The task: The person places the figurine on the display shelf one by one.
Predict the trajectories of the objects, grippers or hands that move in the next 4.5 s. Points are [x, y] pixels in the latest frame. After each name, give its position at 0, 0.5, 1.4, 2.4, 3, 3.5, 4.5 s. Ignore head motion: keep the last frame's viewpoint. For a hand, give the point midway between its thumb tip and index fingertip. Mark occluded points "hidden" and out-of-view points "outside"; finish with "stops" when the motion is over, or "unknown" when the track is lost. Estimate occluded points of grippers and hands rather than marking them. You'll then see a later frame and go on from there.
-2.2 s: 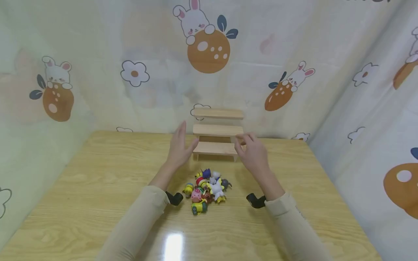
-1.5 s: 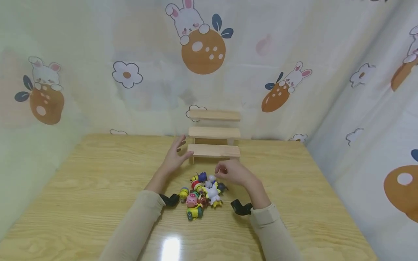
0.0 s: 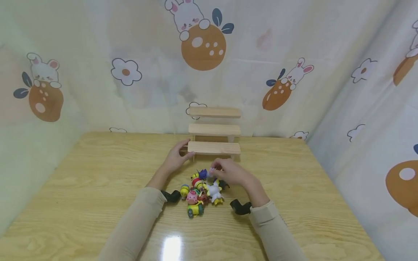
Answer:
small light-blue animal figurine: [210, 177] [215, 161] [219, 157] [210, 111] [202, 107] [199, 110] [198, 110]
right hand: [217, 170] [219, 161] [223, 153] [213, 113] [206, 107] [204, 107] [202, 108]

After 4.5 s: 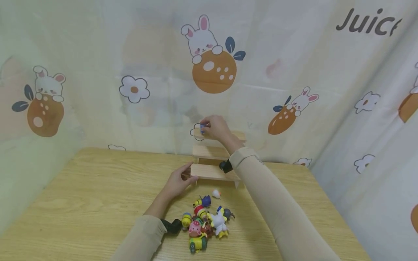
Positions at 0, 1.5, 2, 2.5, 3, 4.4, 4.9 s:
small white and pink figurine: [216, 193] [216, 193] [216, 193] [216, 193] [216, 192] [217, 184] [217, 185]
right hand: [208, 127] [222, 177] [224, 185] [221, 191] [221, 190] [219, 183] [219, 185]

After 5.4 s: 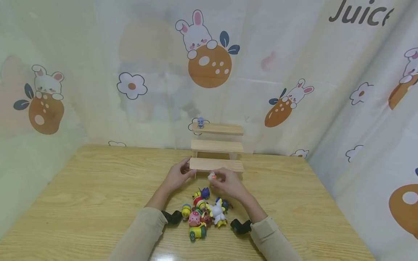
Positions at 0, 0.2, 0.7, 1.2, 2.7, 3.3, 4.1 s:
small white and pink figurine: [212, 177] [212, 176] [216, 170] [216, 132] [210, 125] stops
right hand: [217, 176] [217, 174] [221, 168] [222, 130] [216, 122] stops

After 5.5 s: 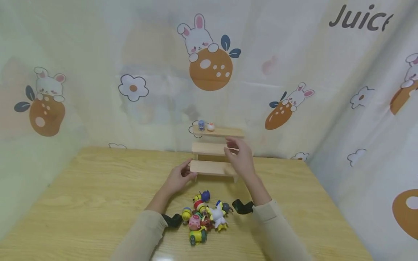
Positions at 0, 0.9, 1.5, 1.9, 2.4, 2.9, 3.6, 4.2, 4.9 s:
yellow and green minion figurine: [187, 215] [187, 215] [187, 215] [186, 215] [186, 214] [189, 207] [191, 205] [206, 186] [213, 180]
right hand: [231, 143] [208, 177] [192, 212] [194, 217] [197, 216] [196, 202] [194, 203] [208, 186] [217, 179]

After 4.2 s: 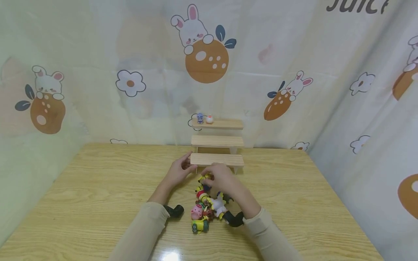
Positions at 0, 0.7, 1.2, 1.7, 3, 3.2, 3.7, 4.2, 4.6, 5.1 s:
yellow and green minion figurine: [206, 178] [212, 173] [221, 140] [221, 117] stops
right hand: [208, 178] [217, 172] [226, 138] [226, 115] [225, 116] [225, 116] [229, 111] [226, 139] [220, 154] [208, 173]

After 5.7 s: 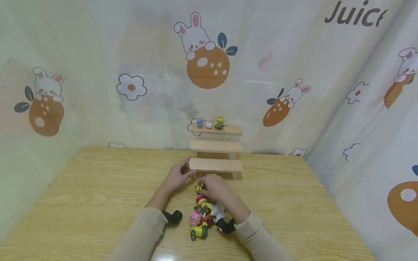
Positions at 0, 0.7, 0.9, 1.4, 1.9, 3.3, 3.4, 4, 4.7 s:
minion figurine in dark blue outfit: [201, 188] [209, 185] [208, 183] [210, 180] [209, 184] [210, 187] [210, 187] [212, 183] [233, 143]
right hand: [205, 187] [214, 182] [213, 182] [214, 178] [216, 180] [215, 185] [215, 184] [218, 179] [239, 139]

